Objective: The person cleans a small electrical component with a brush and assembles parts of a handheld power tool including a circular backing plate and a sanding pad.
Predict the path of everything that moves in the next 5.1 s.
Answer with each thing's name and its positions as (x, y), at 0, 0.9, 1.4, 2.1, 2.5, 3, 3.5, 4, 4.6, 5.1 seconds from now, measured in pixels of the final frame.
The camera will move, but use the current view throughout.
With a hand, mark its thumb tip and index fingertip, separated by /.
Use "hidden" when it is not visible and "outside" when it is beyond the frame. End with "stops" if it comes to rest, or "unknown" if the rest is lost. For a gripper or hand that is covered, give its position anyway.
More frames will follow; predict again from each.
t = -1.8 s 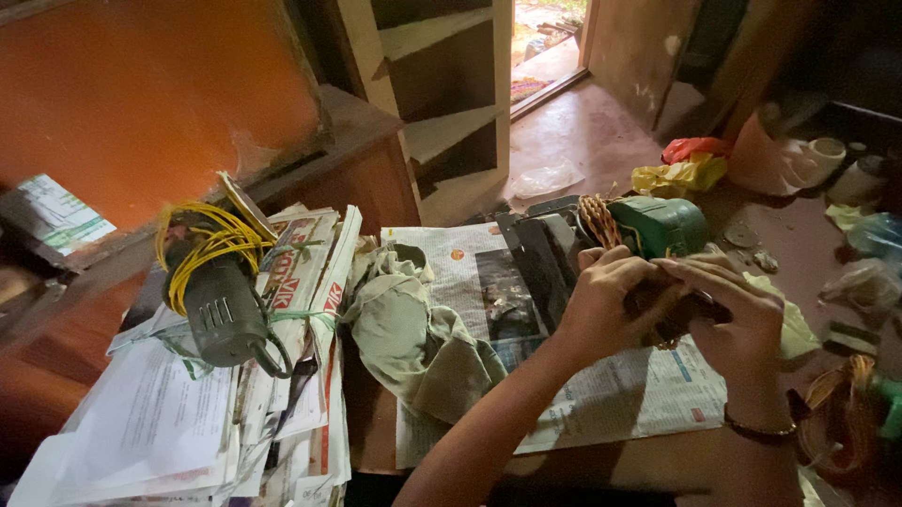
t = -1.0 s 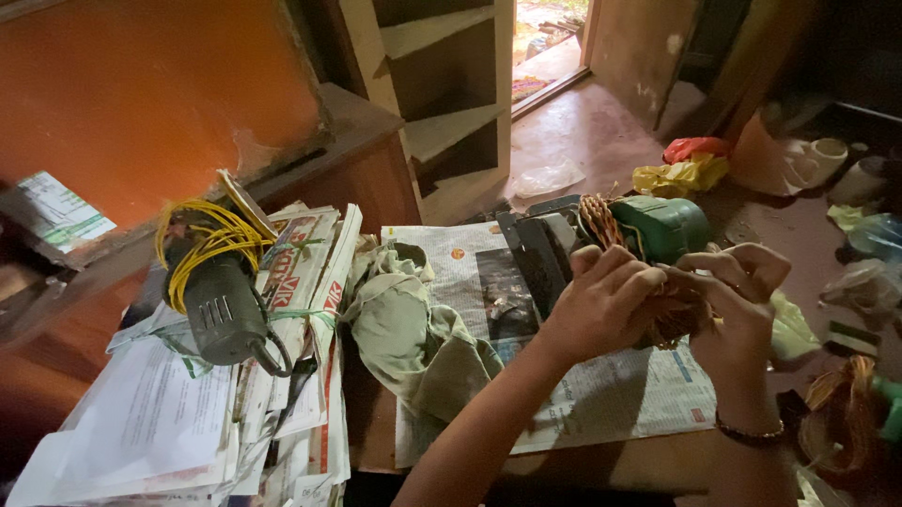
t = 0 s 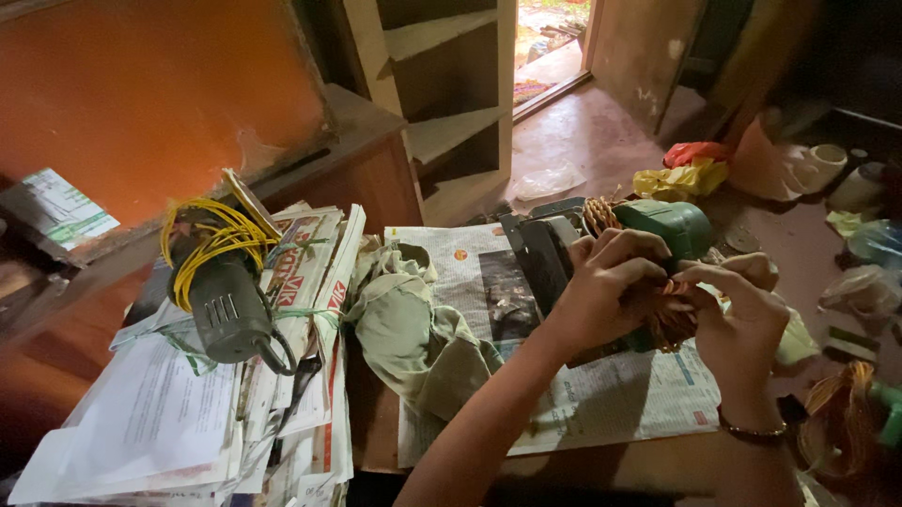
left hand: (666, 299)/(661, 277) (669, 297)/(670, 277) (675, 305)/(686, 280) (664, 302)/(678, 283) (661, 311)/(688, 285) (663, 314)/(688, 287) (672, 309)/(684, 290) (662, 322)/(681, 303) (649, 277)/(658, 270) (655, 331)/(661, 296)
right hand: (679, 286)/(684, 275) (692, 284)/(684, 272) (693, 299)/(686, 280) (695, 304)/(710, 269) (699, 312)/(694, 279) (689, 307)/(703, 284) (687, 308)/(698, 291) (668, 317)/(692, 284) (667, 300)/(674, 279) (671, 295)/(682, 296)

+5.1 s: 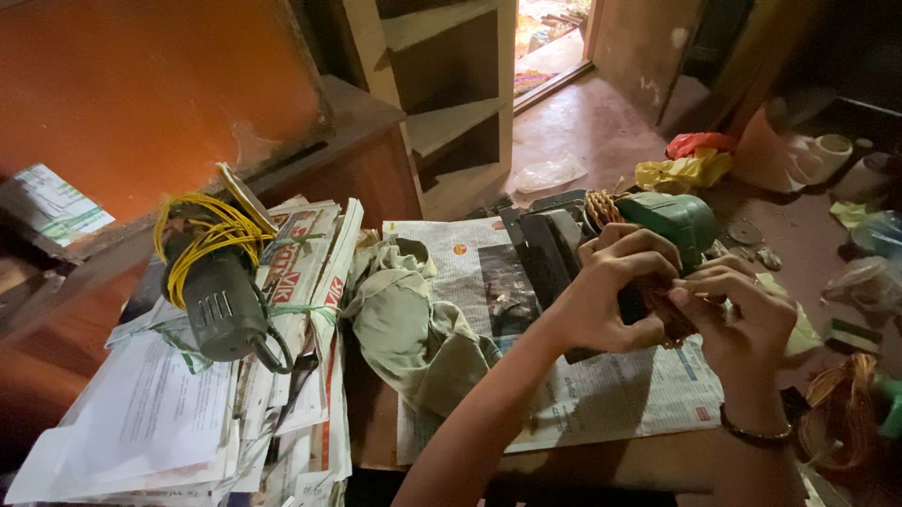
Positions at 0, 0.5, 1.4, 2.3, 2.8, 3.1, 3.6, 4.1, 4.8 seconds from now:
green circular saw with orange twisted cord: (624, 265) (624, 264) (641, 257) (624, 251) (630, 257) (630, 259) (627, 264) (467, 217) (13, 335)
left hand: (657, 325)/(664, 289) (666, 307)/(665, 285) (546, 228)/(532, 209) (549, 240)/(528, 226) (562, 245)/(542, 246) (584, 249)/(560, 269) (551, 247)/(533, 244) (355, 208)/(342, 198) outside
right hand: (674, 288)/(685, 289) (676, 284)/(682, 287) (747, 272)/(756, 248) (638, 240)/(643, 224) (654, 250)/(644, 226) (651, 253)/(647, 239) (643, 279)/(656, 268) (492, 223)/(502, 187) outside

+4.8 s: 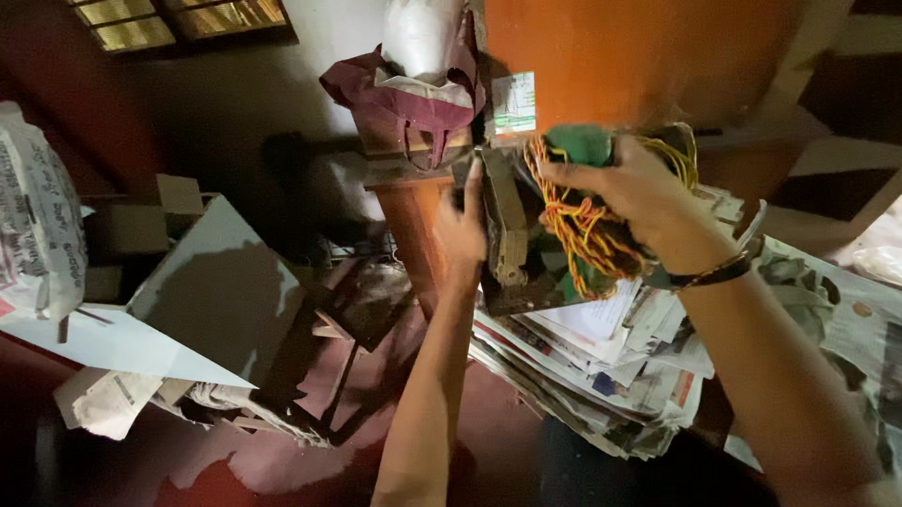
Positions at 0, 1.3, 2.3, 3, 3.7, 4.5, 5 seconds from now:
green circular saw with orange twisted cord: (564, 218) (572, 261) (609, 280) stops
dark angle grinder with yellow cord: (668, 169) (654, 189) (716, 239) stops
paintbrush with red handle and yellow bristles: hidden hidden outside outside (861, 409) (829, 352) (803, 299)
left hand: (470, 175)/(456, 182) (551, 221)/(514, 187) (883, 444)/(838, 377) (861, 402)/(821, 398) (772, 350)/(757, 365) (757, 350)/(743, 354) (747, 345)/(731, 343)
right hand: (548, 170)/(555, 148) (641, 207)/(654, 185) outside outside (838, 392)/(826, 383) (812, 343)/(806, 336) (788, 294)/(788, 287)

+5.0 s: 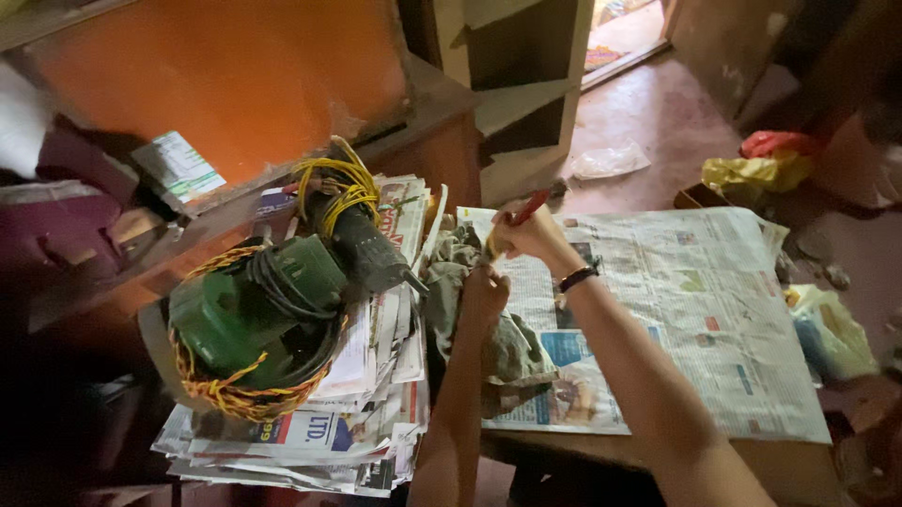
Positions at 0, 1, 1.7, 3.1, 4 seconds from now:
paintbrush with red handle and yellow bristles: (512, 228) (636, 222) (589, 236) (855, 239) (800, 264)
right hand: (500, 230)/(500, 223) (625, 208)/(619, 205) (578, 238)/(584, 228) (828, 234)/(847, 238) (773, 262)/(779, 254)

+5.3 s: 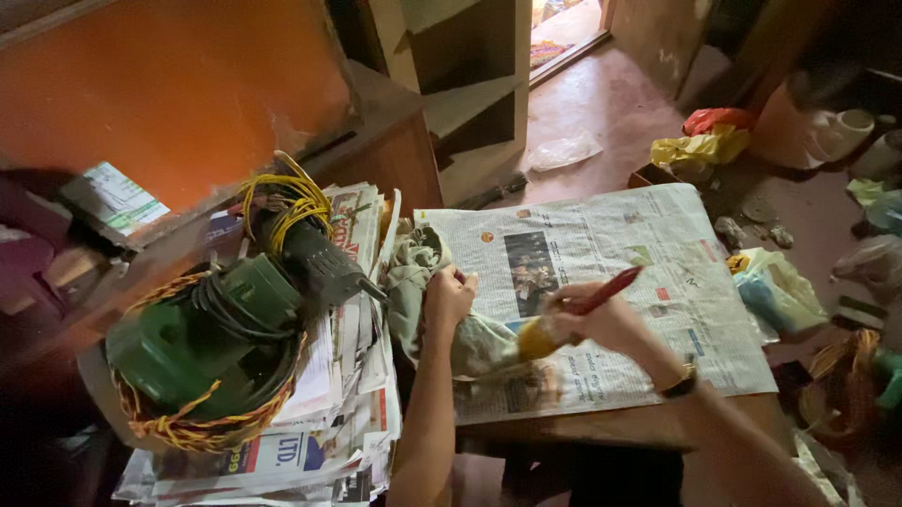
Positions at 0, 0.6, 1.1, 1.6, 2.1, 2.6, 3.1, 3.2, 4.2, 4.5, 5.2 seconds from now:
paintbrush with red handle and yellow bristles: (567, 318) (578, 342) (749, 299) (822, 295) (791, 261) (699, 248) (667, 236) (694, 239) (663, 190) (706, 199) (717, 198)
left hand: (476, 277)/(463, 287) (561, 269)/(545, 261) (585, 292)/(563, 254) (588, 294)/(565, 254) (587, 291)/(565, 254) (589, 290)/(569, 253) (589, 291)/(568, 254) (589, 290)/(568, 254) (585, 290)/(568, 252) (590, 291)/(571, 255) (585, 284)/(564, 255)
right hand: (552, 322)/(545, 311) (569, 346)/(560, 336) (758, 287)/(745, 304) (797, 289)/(799, 282) (768, 255)/(779, 247) (686, 243)/(701, 237) (659, 230)/(670, 226) (694, 228)/(710, 226) (664, 184)/(670, 180) (711, 186)/(706, 187) (719, 188)/(725, 179)

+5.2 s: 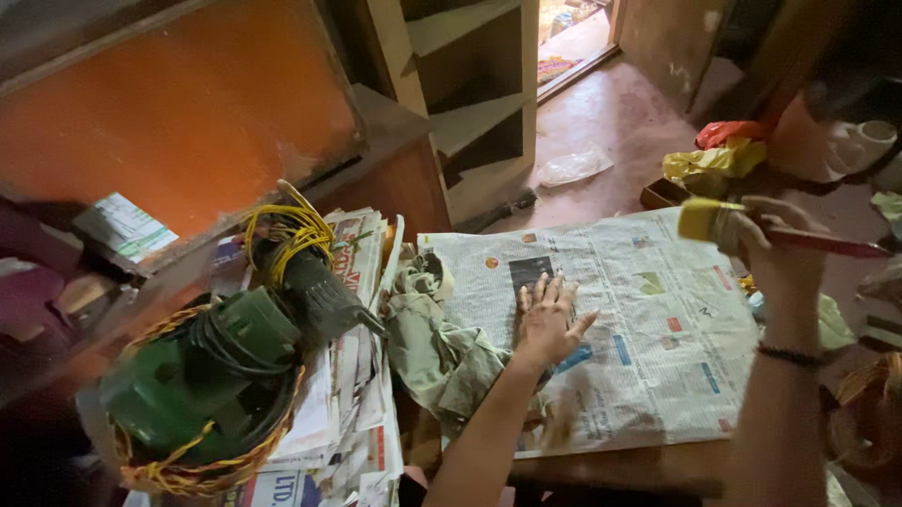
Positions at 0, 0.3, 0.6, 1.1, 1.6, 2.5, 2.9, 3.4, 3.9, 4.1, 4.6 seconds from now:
dark angle grinder with yellow cord: (306, 275) (306, 275) (306, 275) (306, 275) (310, 261) (301, 263) (329, 244) (457, 213) (587, 281) (584, 298) (566, 301)
paintbrush with red handle and yellow bristles: (736, 228) (755, 345) (736, 399) hidden hidden hidden hidden (741, 404) stops
left hand: (596, 315)/(574, 282) (594, 313)/(572, 282) (594, 313)/(573, 284) (516, 266)/(497, 241) (305, 295)/(257, 286) (328, 299)/(287, 291) (363, 270)/(333, 274) (499, 267)/(459, 241) (610, 315)/(580, 324) (605, 329)/(580, 319) (554, 273)/(517, 270)
right hand: (737, 215)/(743, 205) (746, 370)/(731, 335) (767, 431)/(717, 392) (602, 318)/(588, 303) (357, 274)/(359, 268) (334, 290)/(358, 290) (348, 281)/(360, 276) (471, 278)/(474, 260) (599, 304)/(582, 313) (585, 330)/(591, 334) (587, 309)/(611, 303)

